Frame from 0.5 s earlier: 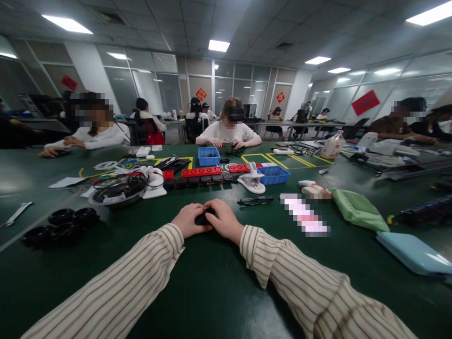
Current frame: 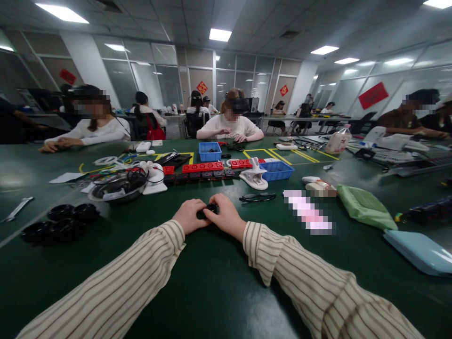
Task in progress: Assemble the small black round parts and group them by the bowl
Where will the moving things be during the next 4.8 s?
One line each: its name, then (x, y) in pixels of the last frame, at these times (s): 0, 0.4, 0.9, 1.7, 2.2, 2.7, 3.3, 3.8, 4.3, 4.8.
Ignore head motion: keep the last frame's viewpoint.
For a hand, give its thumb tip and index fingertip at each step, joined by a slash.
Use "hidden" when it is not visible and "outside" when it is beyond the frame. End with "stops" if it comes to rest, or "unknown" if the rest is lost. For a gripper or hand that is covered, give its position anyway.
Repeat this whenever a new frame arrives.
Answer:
small black round insert: (211, 207) (211, 207) (210, 209) (211, 209) (212, 208) (211, 208) (212, 208) (210, 210) (227, 198) (226, 202)
right hand: (206, 210)/(210, 206) (207, 208)/(209, 200) (208, 213)/(205, 209) (209, 210)/(205, 208) (204, 211)/(211, 205) (208, 211)/(204, 206) (202, 214)/(210, 207) (203, 215)/(205, 204) (222, 201)/(223, 192) (225, 206)/(226, 202)

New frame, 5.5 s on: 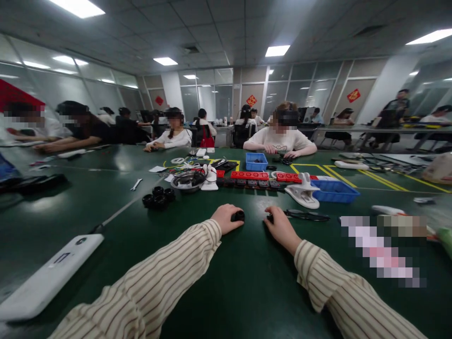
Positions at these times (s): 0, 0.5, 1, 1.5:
black round housing: (238, 216) (151, 222) (151, 212) (151, 212)
left hand: (242, 223)/(243, 213) (158, 226)/(155, 216) (154, 214)/(142, 202) (245, 232)/(244, 208)

